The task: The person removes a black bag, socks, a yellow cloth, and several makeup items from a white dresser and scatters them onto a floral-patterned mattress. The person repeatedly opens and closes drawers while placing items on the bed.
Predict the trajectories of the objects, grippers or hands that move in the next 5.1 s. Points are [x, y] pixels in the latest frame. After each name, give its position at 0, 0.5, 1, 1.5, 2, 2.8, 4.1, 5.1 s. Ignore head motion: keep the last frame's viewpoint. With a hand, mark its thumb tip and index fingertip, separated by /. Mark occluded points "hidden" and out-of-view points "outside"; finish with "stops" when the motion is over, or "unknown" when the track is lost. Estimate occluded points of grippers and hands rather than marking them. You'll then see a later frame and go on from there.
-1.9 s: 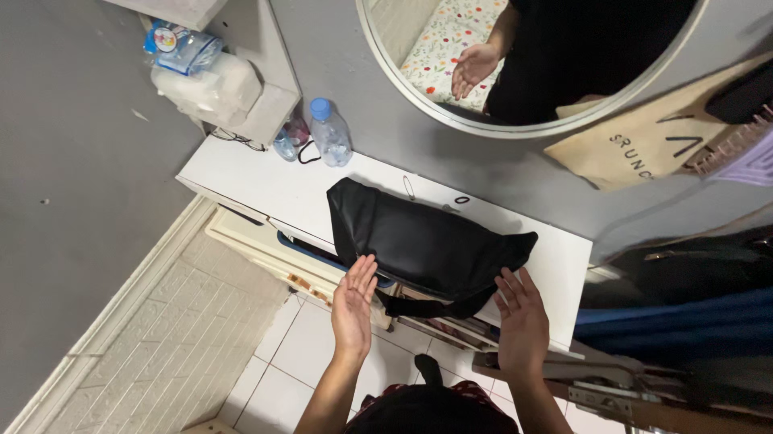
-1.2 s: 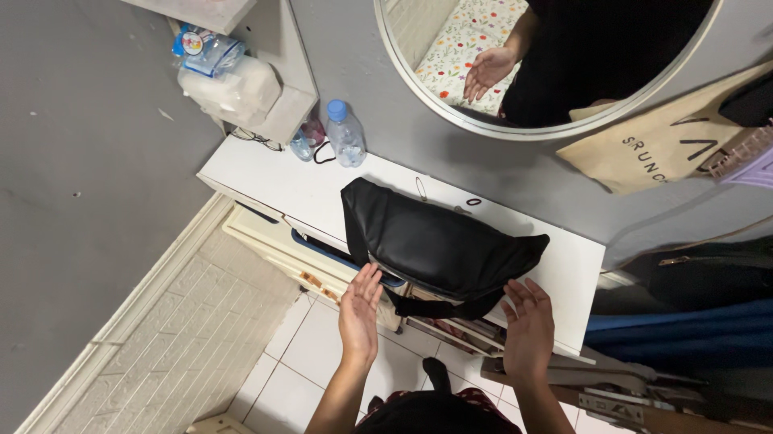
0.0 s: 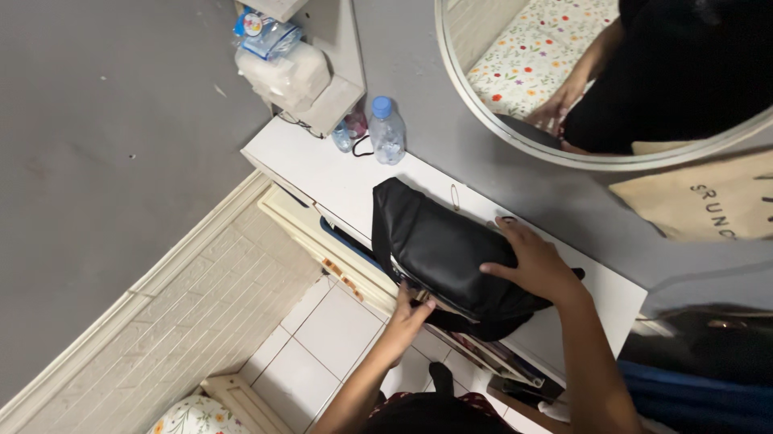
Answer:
black leather waist bag: [453, 257] [453, 259] [449, 264] [415, 286] [355, 357] outside outside outside
left hand: [431, 301]/[404, 280] [441, 296]/[426, 277] [426, 294]/[425, 283] [392, 322]/[391, 305] [328, 407]/[329, 385] outside outside [362, 299]/[367, 295]
right hand: [480, 269]/[497, 217] [480, 273]/[495, 226] [479, 277]/[475, 244] [457, 304]/[431, 265] [388, 370]/[360, 328] outside [313, 409]/[311, 393] [409, 299]/[401, 278]

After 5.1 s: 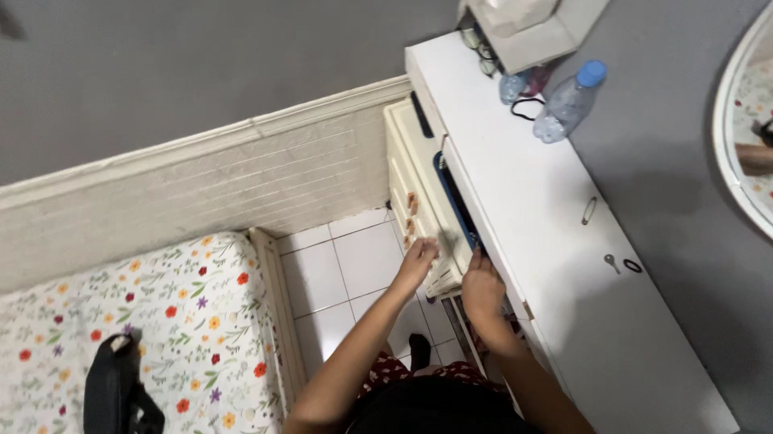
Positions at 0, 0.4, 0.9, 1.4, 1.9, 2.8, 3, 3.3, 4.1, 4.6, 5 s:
blue plastic basket: [457, 205] [451, 213] [452, 233] [450, 234] [431, 225] stops
small black sock bundle: hidden hidden hidden [441, 222] [437, 204] [399, 252] [384, 281] [351, 317] outside stops
left hand: [435, 246]/[436, 245] [447, 213]/[442, 213] [436, 230]/[437, 232] [424, 236]/[427, 235] [402, 232]/[400, 228] [375, 255]/[377, 245] [331, 289]/[330, 286] [231, 381]/[235, 379] [258, 367]/[260, 362] [331, 285]/[333, 280] [396, 259]/[397, 256]
right hand: [477, 272]/[481, 249] [470, 283]/[475, 265] [458, 296]/[462, 271] [448, 292]/[449, 279] [430, 231]/[426, 197] [385, 230]/[391, 224] [354, 263]/[361, 259] [274, 335]/[283, 323] [279, 325]/[267, 315] [412, 252]/[412, 234] [434, 237]/[437, 207]

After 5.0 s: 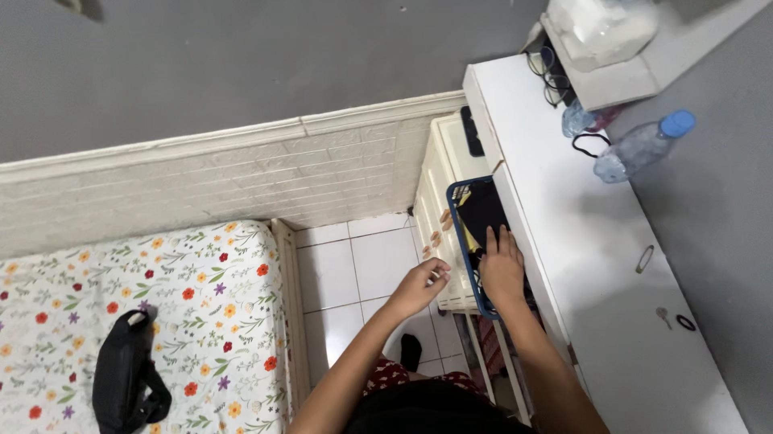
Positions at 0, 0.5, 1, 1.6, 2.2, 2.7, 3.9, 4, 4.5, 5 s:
long black garment: [484, 217] [484, 215] [485, 234] [374, 305] [261, 394] outside outside stops
left hand: [448, 276]/[447, 273] [465, 275]/[464, 272] [461, 274]/[456, 264] [349, 319]/[345, 306] outside outside [385, 317]/[383, 313] [402, 309]/[400, 305] [441, 298]/[441, 294] [418, 316]/[418, 311]
right hand: [485, 257]/[493, 228] [492, 248]/[492, 233] [498, 246]/[502, 234] [384, 282]/[400, 283] [160, 411]/[179, 403] outside [439, 277]/[433, 271] [456, 272]/[451, 265] [478, 257]/[483, 234] [481, 236]/[491, 230]

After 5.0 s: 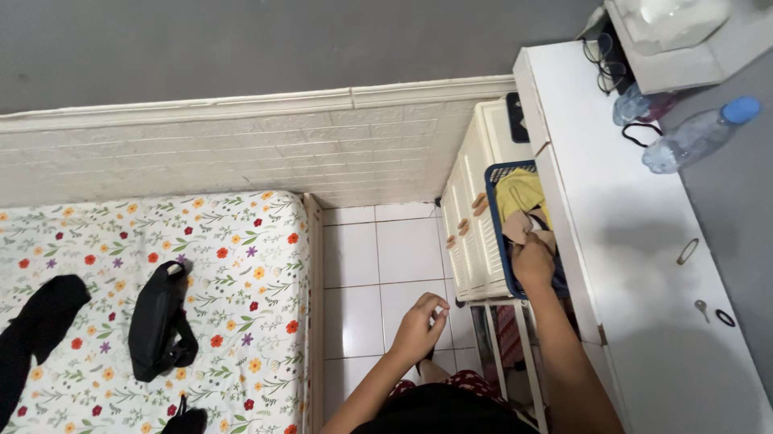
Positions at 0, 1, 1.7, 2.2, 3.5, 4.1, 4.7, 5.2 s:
short tan sock: [518, 227] [368, 264] stops
yellow cloth: [519, 194] [519, 194] [519, 194] [510, 199] [333, 335] stops
left hand: [445, 313]/[446, 308] [394, 308]/[394, 304] [453, 306]/[454, 301] [478, 289]/[479, 285] [301, 345]/[299, 339] [352, 347]/[351, 344] [435, 320]/[432, 314] [442, 309]/[440, 304]
right hand: [515, 242]/[526, 237] [472, 228]/[476, 218] [512, 260]/[520, 248] [497, 231]/[503, 218] [399, 303]/[393, 290] [482, 275]/[484, 259] [506, 276]/[512, 245] [498, 258]/[503, 252]

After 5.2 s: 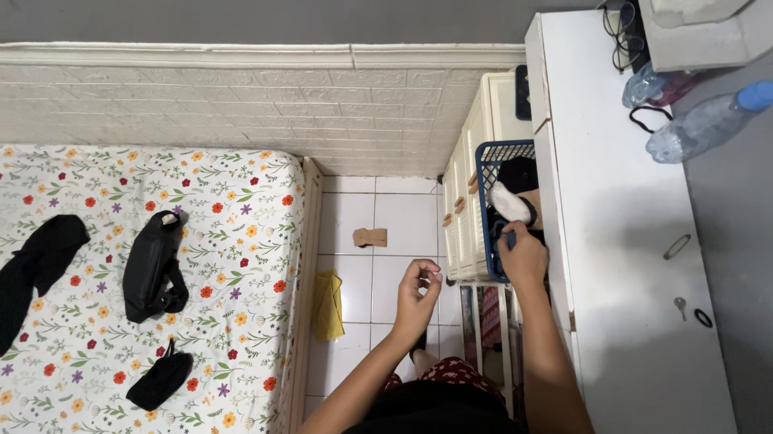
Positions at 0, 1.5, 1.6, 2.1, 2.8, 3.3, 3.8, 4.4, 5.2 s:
dark blue sock: [505, 236] [224, 391] [123, 424] outside stops
dark blue sock: [513, 245] [256, 325] [120, 353] [30, 429] stops
small white padded sock: [510, 203] [510, 203] [510, 203] [510, 203] [510, 203] [510, 203] [510, 203] [510, 203] [513, 186]
small black sock: hidden hidden hidden hidden hidden [518, 247] [518, 247] [517, 253] [521, 217]
left hand: [440, 278]/[438, 272] outside outside outside [245, 396]/[183, 398] [391, 302]/[358, 262] [469, 284]/[453, 239] [468, 272]/[457, 234] [434, 274]/[428, 247]
right hand: [504, 236]/[510, 231] [249, 417]/[218, 404] outside outside [263, 377]/[227, 355] [452, 265]/[461, 227] [496, 274]/[515, 247] [515, 261]/[523, 250] [519, 225]/[528, 213]

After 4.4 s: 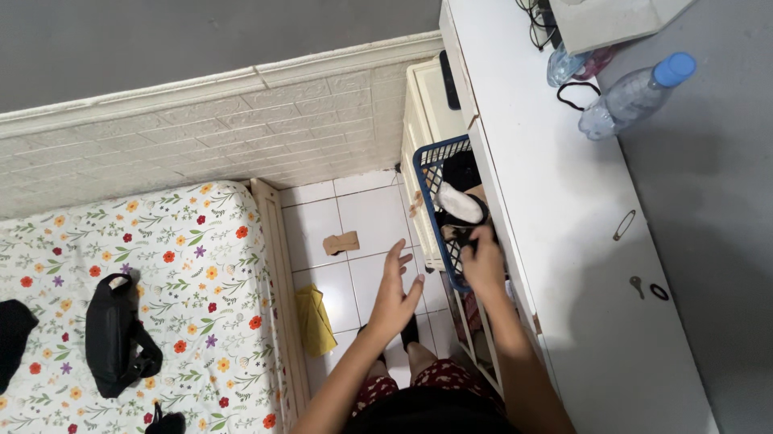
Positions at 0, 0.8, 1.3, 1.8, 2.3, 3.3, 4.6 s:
small white padded sock: [460, 203] [456, 170] [393, 208] [345, 238] stops
beige sock with black patch: [478, 197] [469, 186] [286, 292] outside outside outside hidden
small black sock: [471, 239] [464, 206] [335, 258] outside outside outside outside
left hand: [421, 277]/[402, 241] [386, 289]/[375, 262] [291, 348]/[270, 332] outside outside outside [248, 432]/[236, 418]
right hand: [470, 248]/[476, 235] [462, 217]/[468, 203] [316, 289]/[308, 281] outside outside outside [343, 292]/[334, 290]

